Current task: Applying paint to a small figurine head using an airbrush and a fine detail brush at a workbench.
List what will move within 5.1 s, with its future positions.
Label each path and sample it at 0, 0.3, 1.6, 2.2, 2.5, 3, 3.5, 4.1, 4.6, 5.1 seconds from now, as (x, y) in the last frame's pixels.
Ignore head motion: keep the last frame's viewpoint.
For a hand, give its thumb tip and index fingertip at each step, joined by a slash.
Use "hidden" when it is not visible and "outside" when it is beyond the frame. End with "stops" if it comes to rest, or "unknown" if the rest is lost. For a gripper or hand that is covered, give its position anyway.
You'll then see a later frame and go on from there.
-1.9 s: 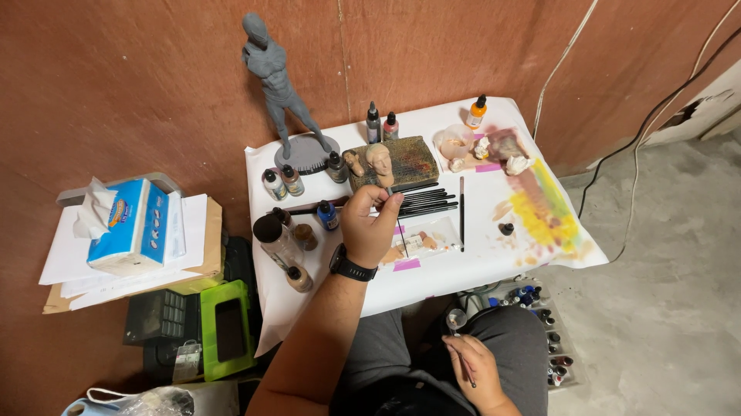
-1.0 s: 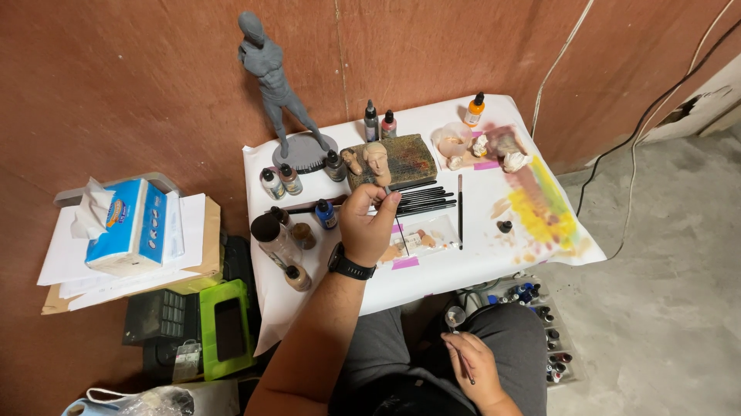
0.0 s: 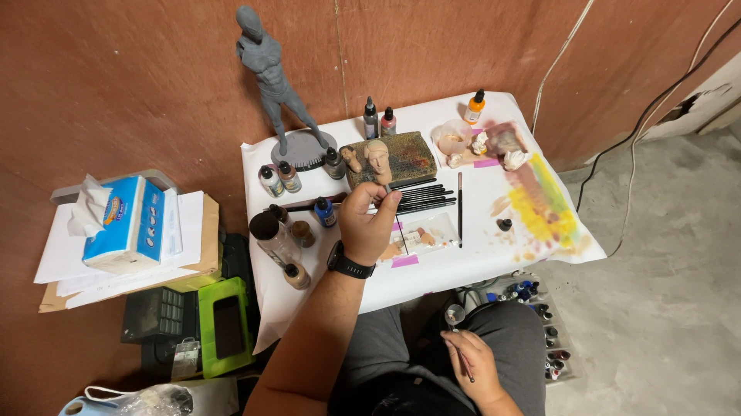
figurine head on a thin rod: (377, 159) (378, 159) (382, 161) (377, 156) (375, 155) (377, 158) (387, 158) (434, 186) (459, 208) (461, 208)
red-handled airbrush with paint cup: (457, 343) (458, 343) (457, 343) (458, 343) (457, 343) (457, 344) (461, 345) (548, 327) (531, 316) (519, 306)
left hand: (395, 192)/(387, 202) (395, 192)/(387, 202) (396, 195)/(388, 206) (391, 195)/(389, 204) (390, 192)/(388, 205) (393, 195)/(391, 206) (398, 197)/(390, 210) (427, 223)/(414, 230) (445, 241)/(438, 242) (445, 241)/(439, 241)
right hand: (448, 342)/(441, 336) (448, 342)/(441, 335) (447, 342)/(441, 335) (448, 342)/(441, 335) (448, 342)/(441, 335) (447, 342)/(441, 335) (450, 342)/(444, 334) (532, 327)/(552, 307) (516, 304)/(532, 292) (507, 295)/(518, 287)

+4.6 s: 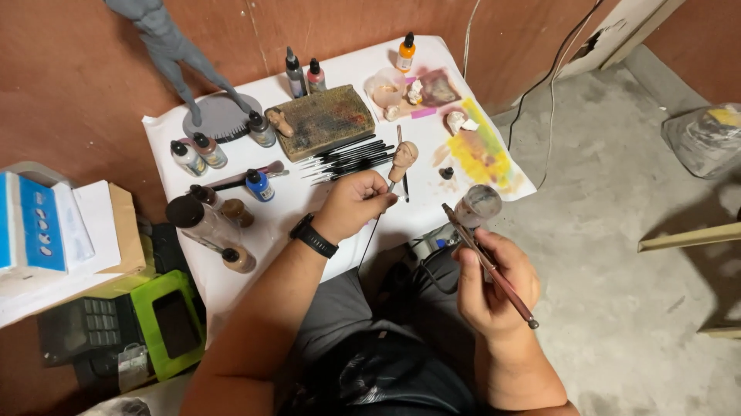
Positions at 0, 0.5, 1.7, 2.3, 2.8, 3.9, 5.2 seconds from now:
red-handled airbrush with paint cup: (483, 257) (471, 249) (481, 250) (468, 249) stops
right hand: (468, 247)/(482, 234) (459, 240)/(469, 230) (469, 242)/(478, 228) (451, 243)/(464, 236) (456, 244)/(469, 237) stops

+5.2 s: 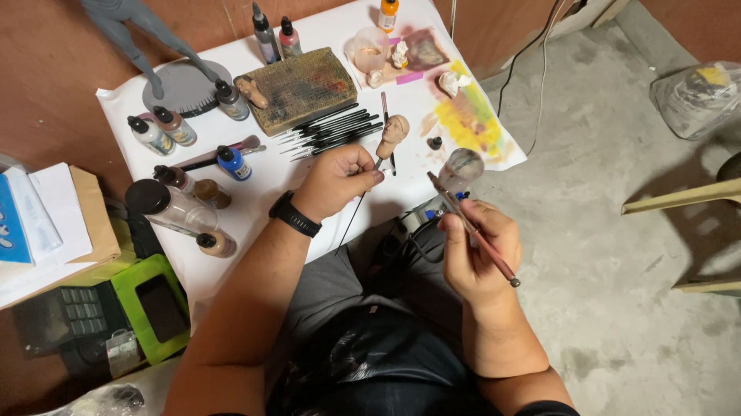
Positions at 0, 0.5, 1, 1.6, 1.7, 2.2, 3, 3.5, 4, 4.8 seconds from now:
figurine head on a thin rod: (394, 134) (392, 134) (384, 125) (398, 130) (399, 131) (400, 132) (398, 131) (380, 122) (358, 69) (323, 55)
red-handled airbrush with paint cup: (467, 222) (469, 224) (486, 231) (473, 233) (478, 234) (483, 234) (476, 233) (487, 241) (463, 246) (451, 247)
left hand: (376, 177)/(372, 175) (377, 176)/(372, 175) (378, 170)/(369, 168) (394, 171)/(384, 180) (395, 172)/(384, 180) (394, 172)/(384, 181) (395, 173)/(384, 181) (389, 163)/(378, 168) (377, 113)/(365, 124) (346, 96)/(336, 106)
right hand: (449, 215)/(464, 207) (450, 215)/(465, 209) (473, 224)/(485, 208) (458, 224)/(468, 215) (462, 226)/(474, 218) (468, 227)/(482, 220) (460, 223)/(475, 217) (473, 234)/(486, 221) (454, 247)/(460, 230) (444, 252)/(448, 232)

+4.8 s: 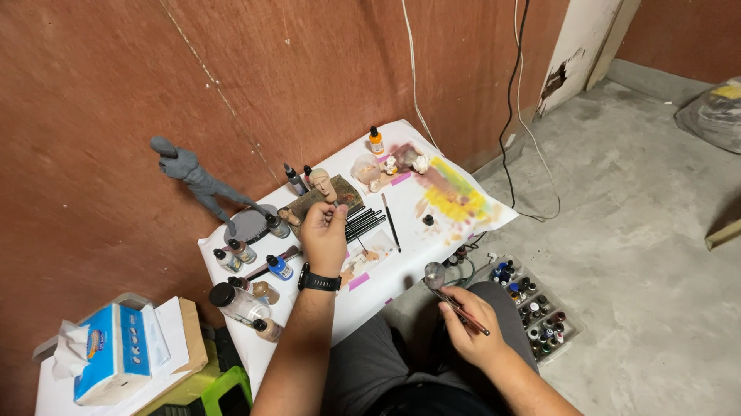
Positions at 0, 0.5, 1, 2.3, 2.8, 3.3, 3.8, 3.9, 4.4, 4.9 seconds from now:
figurine head on a thin rod: (322, 185) (418, 223) (436, 230) (435, 232) (436, 233) (436, 233) (425, 232) (425, 233) (420, 234) (417, 237)
red-handled airbrush with paint cup: (449, 302) (492, 294) (496, 288) (486, 290) (482, 290) (480, 291) (481, 288) (476, 288) (484, 285) (473, 288)
left hand: (343, 206)/(337, 214) (430, 250)/(419, 260) (447, 258)/(437, 265) (447, 261)/(434, 265) (445, 259)/(434, 265) (446, 260)/(434, 265) (436, 258)/(429, 265) stops
right hand: (443, 307)/(444, 290) (476, 289)/(486, 271) (481, 280)/(485, 266) (472, 279)/(477, 269) (467, 279)/(470, 267) (466, 280)/(471, 270) (469, 280)/(472, 266) (465, 281)/(470, 270) (470, 277)/(477, 261) (461, 283)/(465, 272)

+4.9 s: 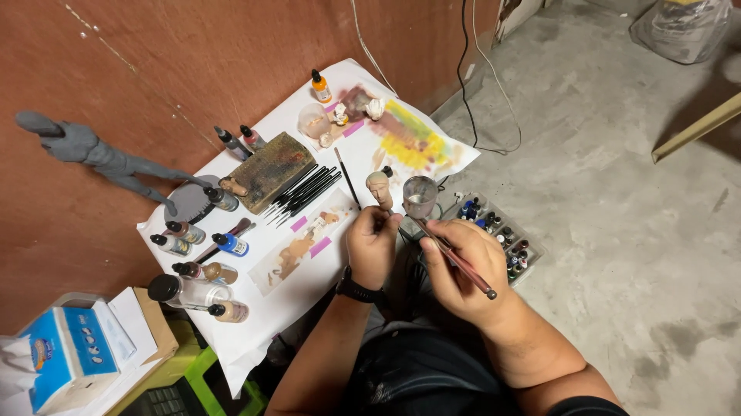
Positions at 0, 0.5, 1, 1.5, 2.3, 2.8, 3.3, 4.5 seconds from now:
figurine head on a thin rod: (379, 190) (338, 169) (212, 80) (229, 98) (206, 84) (417, 152) (463, 161) (462, 160)
red-handled airbrush with paint cup: (439, 243) (457, 252) (412, 288) (413, 287) (423, 260) (503, 234) (518, 235) (508, 232)
left hand: (397, 213)/(389, 221) (362, 192)/(354, 203) (241, 105)/(240, 118) (252, 118)/(252, 133) (247, 117)/(249, 129) (435, 204)/(427, 208) (467, 207)/(457, 211) (464, 209)/(455, 211)
right hand: (425, 239)/(429, 226) (447, 248)/(449, 231) (403, 292)/(395, 284) (403, 289)/(395, 282) (414, 265)/(411, 250) (488, 228)/(497, 212) (506, 225)/(514, 215) (497, 223)/(504, 213)

